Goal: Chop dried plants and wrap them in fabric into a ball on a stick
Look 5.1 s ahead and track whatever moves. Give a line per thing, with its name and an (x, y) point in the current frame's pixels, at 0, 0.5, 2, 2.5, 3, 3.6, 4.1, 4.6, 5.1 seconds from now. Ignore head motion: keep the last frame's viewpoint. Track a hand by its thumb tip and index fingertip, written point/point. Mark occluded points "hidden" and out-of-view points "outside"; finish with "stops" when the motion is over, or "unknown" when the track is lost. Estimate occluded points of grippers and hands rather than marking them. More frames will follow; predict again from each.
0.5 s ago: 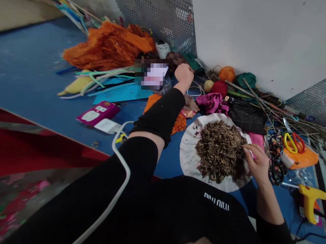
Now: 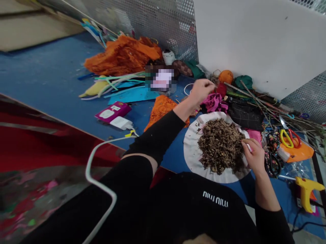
pale yellow fabric ball: (209, 87) (209, 87) (209, 87) (209, 87) (209, 87) (208, 92) (195, 76) (206, 83) (206, 83)

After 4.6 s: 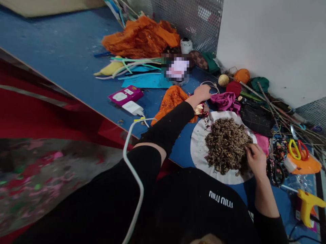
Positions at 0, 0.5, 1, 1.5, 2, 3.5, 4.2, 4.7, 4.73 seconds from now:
magenta satin cloth: (225, 102) (225, 102) (225, 109) (228, 109) (225, 110) (225, 114) (218, 116) (222, 121) (222, 121)
pink and gold patterned fabric bundle: (201, 109) (201, 109) (201, 109) (201, 109) (201, 109) (198, 116) hidden hidden hidden
left hand: (211, 94)/(212, 90) (235, 103)/(235, 89) (209, 110)/(215, 112) (233, 126)/(232, 111) (221, 99)/(223, 95) (222, 131)/(228, 128) (205, 121)/(205, 118) (210, 132)/(214, 132) (210, 132)/(214, 132)
right hand: (246, 147)/(244, 147) (245, 147)/(244, 147) (246, 147)/(244, 147) (246, 148)/(244, 148) (245, 148)/(244, 148) (236, 128)/(234, 120) (215, 102)/(214, 100) (215, 112)/(215, 106) (214, 113)/(213, 107)

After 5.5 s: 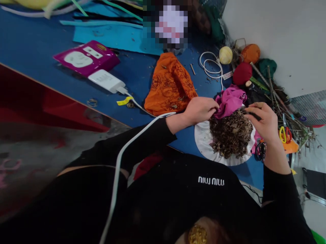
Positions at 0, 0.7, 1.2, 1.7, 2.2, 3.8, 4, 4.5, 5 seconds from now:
round fabric piece with white backing: (225, 138) (225, 138) (225, 138) (225, 138) (225, 138) (228, 135) (226, 133) stops
magenta satin cloth: (230, 101) (237, 71) (233, 74) (234, 77) stops
pink and gold patterned fabric bundle: hidden (204, 63) (197, 72) (216, 53) (208, 58) stops
left hand: (214, 109)/(218, 110) (208, 52)/(211, 40) (199, 63)/(201, 54) (193, 55)/(198, 58) (204, 81)/(204, 82) (221, 102)/(222, 98) (224, 105)/(221, 103) (231, 101)/(231, 102) (235, 103)/(233, 104)
right hand: (245, 114)/(243, 111) (260, 41)/(260, 49) (243, 48)/(247, 41) (225, 57)/(229, 48) (210, 106)/(207, 105) (256, 133)/(252, 129) (255, 132)/(252, 128) (255, 138)/(253, 136) (253, 132)/(253, 133)

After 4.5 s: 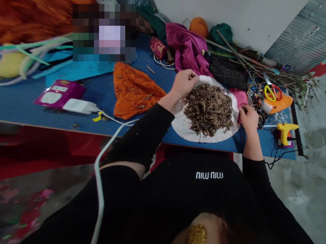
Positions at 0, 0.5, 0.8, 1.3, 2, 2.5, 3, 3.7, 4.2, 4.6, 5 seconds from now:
round fabric piece with white backing: (206, 110) (208, 111) (208, 112) (208, 114) (207, 115) (207, 117) (205, 118) (200, 119) (201, 117) (204, 116) (200, 118)
pile of chopped dried plants: (208, 109) (210, 109) (210, 111) (211, 112) (212, 115) (211, 118) (209, 119) (204, 119) (206, 117) (208, 117) (205, 122)
left hand: (197, 80)/(197, 81) (204, 80)/(204, 83) (206, 81)/(209, 81) (214, 84)/(212, 86) (214, 87)/(212, 89) (218, 96)/(213, 96) (218, 104)/(215, 97) (218, 94)/(214, 98) (218, 88)/(214, 92) (217, 85)/(214, 90) (222, 104)/(216, 98)
right hand: (240, 107)/(239, 107) (236, 102)/(237, 103) (232, 97)/(233, 97) (233, 96)/(230, 94) (224, 93)/(220, 95) (225, 96)/(227, 90) (233, 121)/(230, 119) (217, 97)/(222, 98) (217, 106)/(219, 106) (222, 104)/(224, 108) (221, 90)/(221, 94)

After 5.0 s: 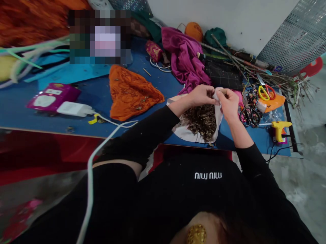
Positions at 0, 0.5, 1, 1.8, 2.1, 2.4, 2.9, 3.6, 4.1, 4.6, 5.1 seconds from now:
round fabric piece with white backing: (197, 118) (197, 116) (195, 112) (195, 112) (195, 112) (196, 114) (196, 113) (196, 114) (196, 112) (199, 105) (200, 107)
pile of chopped dried plants: (201, 121) (200, 120) (201, 112) (201, 112) (201, 112) (201, 112) (201, 112) (201, 112) (201, 112) (206, 99) (212, 97)
left hand: (218, 103)/(212, 98) (214, 98)/(217, 97) (217, 137)/(218, 133) (210, 134)/(214, 130) (209, 134)/(208, 135) (204, 119)/(204, 119) (221, 143)/(221, 147) (200, 119)/(196, 121) (210, 133)/(209, 134) (192, 95)/(198, 96) (205, 102)/(204, 104)
right hand: (216, 90)/(217, 95) (207, 101)/(212, 95) (209, 95)/(211, 97) (213, 94)/(213, 97) (213, 95)/(213, 96) (213, 95)/(212, 96) (214, 95)/(213, 97) (214, 95)/(214, 96) (215, 93)/(215, 97) (217, 93)/(217, 98) (221, 92)/(215, 97)

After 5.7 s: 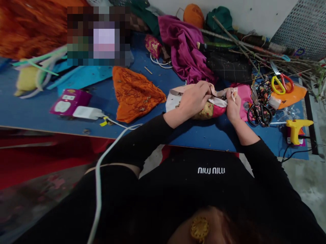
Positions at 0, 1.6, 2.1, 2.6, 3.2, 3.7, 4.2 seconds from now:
pile of chopped dried plants: hidden (181, 99) (187, 96) (193, 92) hidden hidden hidden
left hand: (210, 94)/(211, 94) (221, 98)/(223, 100) (205, 93)/(207, 87) (198, 87)/(205, 89) (208, 93)/(209, 97) (206, 91)/(211, 91) (199, 82)/(203, 80)
right hand: (228, 89)/(222, 94) (213, 100)/(213, 92) (217, 95)/(217, 94) (217, 96)/(218, 94) (217, 95)/(218, 94) (214, 95)/(216, 87) (216, 95)/(219, 99)

